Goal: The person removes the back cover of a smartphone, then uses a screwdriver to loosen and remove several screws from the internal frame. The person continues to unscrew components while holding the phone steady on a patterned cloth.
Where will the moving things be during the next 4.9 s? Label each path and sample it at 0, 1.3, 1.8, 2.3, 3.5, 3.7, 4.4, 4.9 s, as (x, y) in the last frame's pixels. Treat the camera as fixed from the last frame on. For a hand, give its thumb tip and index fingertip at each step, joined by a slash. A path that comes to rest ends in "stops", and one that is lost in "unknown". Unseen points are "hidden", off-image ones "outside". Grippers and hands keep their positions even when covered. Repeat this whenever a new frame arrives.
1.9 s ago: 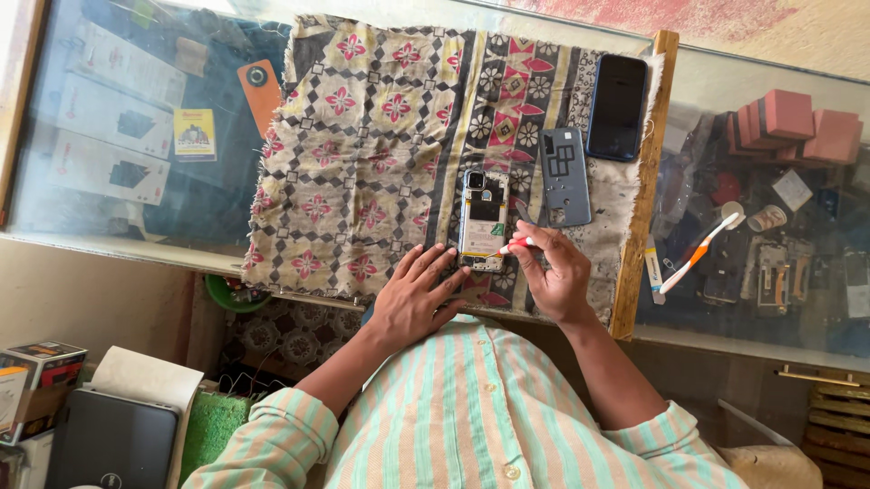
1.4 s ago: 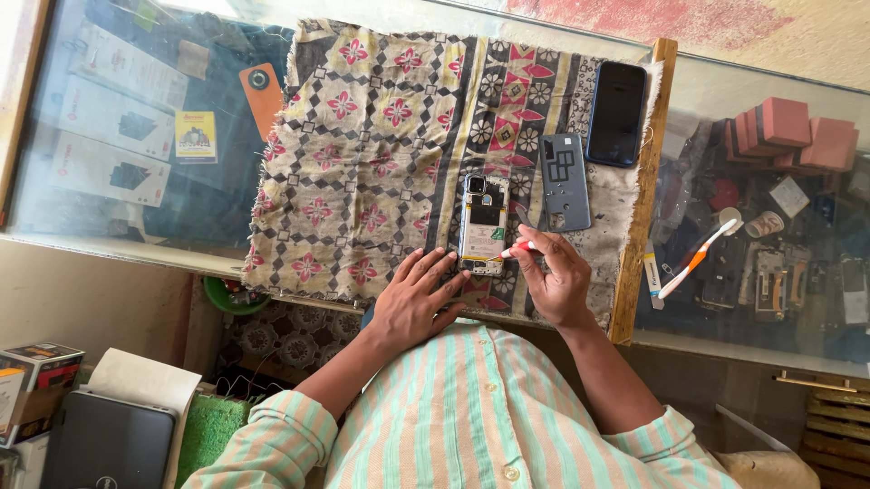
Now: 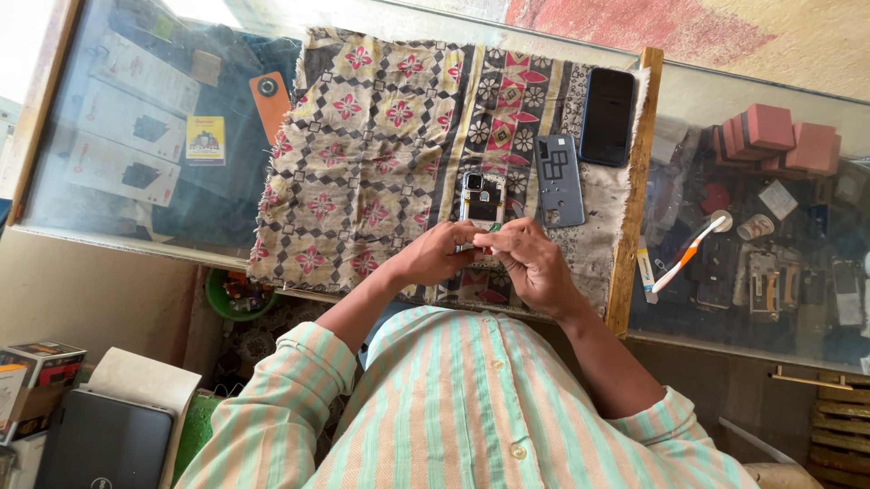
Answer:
red and white screwdriver: (487, 249) (493, 245) (485, 238) (510, 240) (600, 227) (545, 221) (547, 211) (546, 209)
left hand: (481, 256)/(489, 249) (490, 258)/(499, 242) (489, 251)/(493, 232) (478, 245)/(472, 247) (510, 176)/(505, 181) (455, 215)/(451, 199) (464, 278)/(460, 222) (454, 300)/(460, 276)
right hand: (491, 252)/(480, 240) (494, 253)/(492, 238) (499, 248)/(487, 235) (518, 239)/(511, 232) (612, 227)/(622, 206) (553, 219)/(556, 203) (551, 207)/(555, 190) (553, 206)/(555, 189)

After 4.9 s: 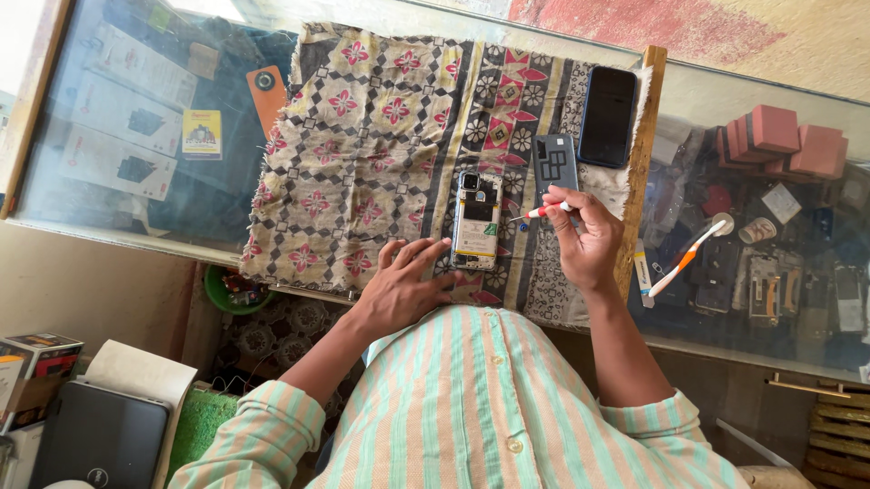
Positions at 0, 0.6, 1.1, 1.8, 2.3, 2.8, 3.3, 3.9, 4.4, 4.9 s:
red and white screwdriver: (542, 211) (488, 187) (468, 188) (471, 178) (469, 178) (476, 175) (482, 178) (475, 177) (474, 181) (512, 180)
left hand: (449, 300)/(456, 276) (473, 257)/(464, 208) (474, 256)/(465, 210) (457, 191)/(463, 169) (473, 192)/(469, 177) (475, 189)/(483, 177) (479, 194)/(476, 170) (478, 197)/(478, 168) (462, 190)/(462, 180) (457, 185)/(451, 194)
right hand: (550, 207)/(552, 190) (494, 184)/(491, 171) (467, 189)/(464, 168) (470, 180)/(464, 162) (474, 180)/(468, 165) (475, 178)/(468, 161) (472, 184)/(472, 167) (471, 184)/(470, 166) (478, 183)/(472, 174) (522, 174)/(518, 172)

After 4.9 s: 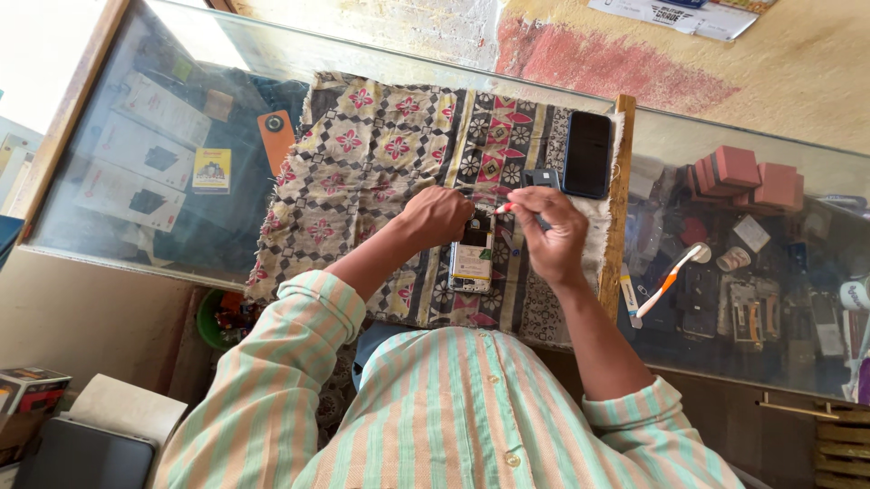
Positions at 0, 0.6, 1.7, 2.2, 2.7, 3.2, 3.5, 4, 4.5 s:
red and white screwdriver: (504, 208) (595, 233) (500, 217) (492, 213) (491, 214) (492, 211) (492, 211) (488, 214) (480, 214)
left hand: (453, 216)/(447, 225) (467, 204)/(477, 205) (460, 256)/(459, 228) (459, 266)/(460, 236) stops
right hand: (514, 202)/(510, 201) (617, 234)/(623, 224) (504, 217)/(508, 202) (499, 209)/(499, 195) (498, 210)/(497, 198) (498, 207)/(498, 193) (497, 207)/(496, 195) (493, 209)/(492, 198) (474, 221)/(473, 202)

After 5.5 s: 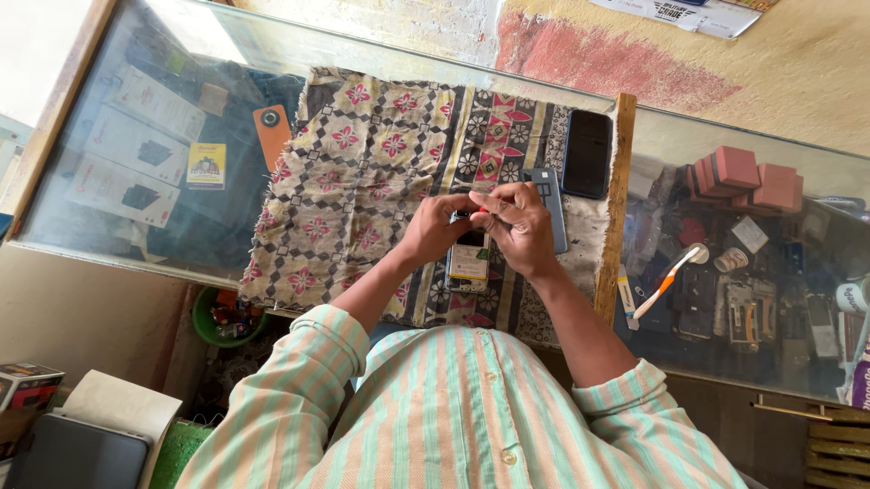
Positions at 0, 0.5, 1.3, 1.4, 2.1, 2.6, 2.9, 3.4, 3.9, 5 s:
red and white screwdriver: (480, 212) (479, 209) (480, 204) (477, 208) (490, 207) (551, 218) (591, 240) (613, 251) (544, 230) (498, 217)
left hand: (476, 221)/(481, 204) (475, 219)/(484, 208) (477, 220)/(476, 207) (478, 219)/(475, 204) (463, 221)/(463, 214) (460, 214)/(454, 222) (456, 211)/(454, 218) (529, 206)/(527, 210) (482, 240)/(477, 218) (475, 297)/(476, 239)
right hand: (475, 216)/(470, 195) (479, 210)/(469, 198) (482, 211)/(478, 197) (476, 218)/(474, 202) (492, 209)/(492, 189) (561, 220)/(566, 201) (601, 244)/(613, 222) (625, 253)/(638, 235) (553, 228)/(557, 214) (497, 217)/(494, 201)

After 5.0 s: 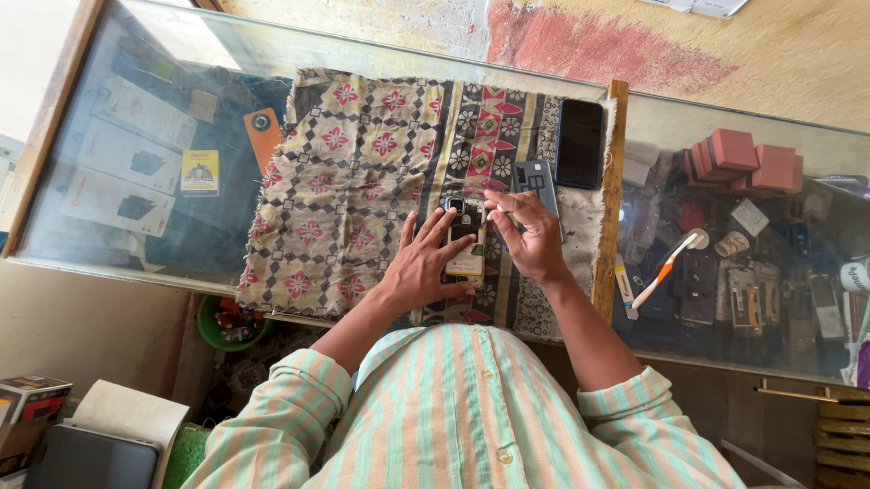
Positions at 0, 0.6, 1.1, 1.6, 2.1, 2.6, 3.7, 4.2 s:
red and white screwdriver: (492, 212) (492, 210) (491, 208) (492, 207) (492, 210) (496, 209) (511, 211) (591, 234)
left hand: (473, 293)/(472, 235) (473, 291)/(470, 236) (485, 215)/(497, 198) (498, 224)/(489, 202) (492, 220)/(492, 203) (491, 220)/(499, 203) (473, 215)/(467, 218) (488, 217)/(476, 219)
right hand: (491, 212)/(488, 196) (491, 216)/(486, 196) (488, 216)/(487, 196) (490, 211)/(492, 190) (486, 217)/(484, 201) (490, 217)/(487, 199) (518, 213)/(516, 204) (604, 239)/(614, 224)

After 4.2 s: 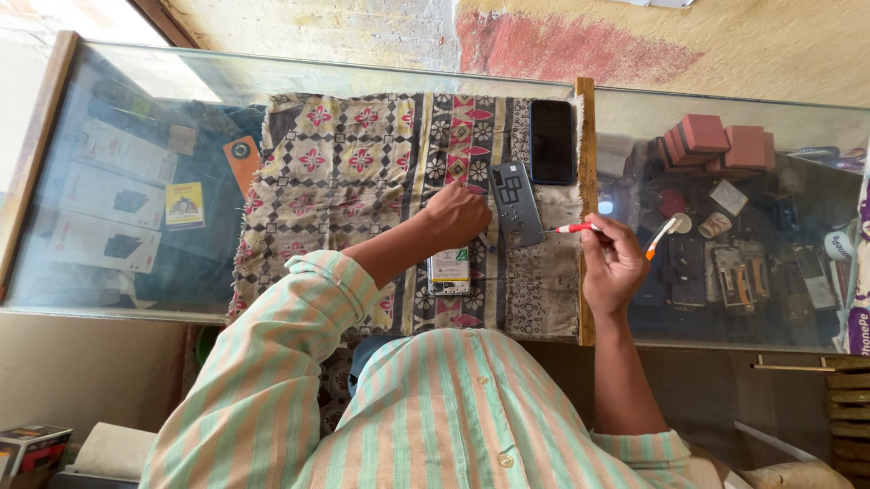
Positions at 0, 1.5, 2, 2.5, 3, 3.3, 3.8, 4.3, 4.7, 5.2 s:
red and white screwdriver: (574, 228) (520, 194) (478, 192) (482, 192) (477, 193) (475, 203) (465, 198) (470, 195) stops
left hand: (473, 222)/(461, 225) (445, 217)/(434, 196) (447, 292)/(430, 241) (449, 293)/(433, 244) (448, 294)/(432, 245) (448, 293)/(432, 244) (449, 294)/(432, 245) (446, 295)/(431, 246) (445, 295)/(430, 246) (452, 227)/(447, 204)
right hand: (587, 233)/(594, 216) (530, 193)/(531, 175) (483, 187)/(484, 166) (480, 192)/(482, 174) (475, 193)/(474, 174) (477, 207)/(472, 192) (467, 202)/(454, 187) (471, 199)/(464, 179) (470, 194)/(466, 174) (472, 190)/(462, 173)

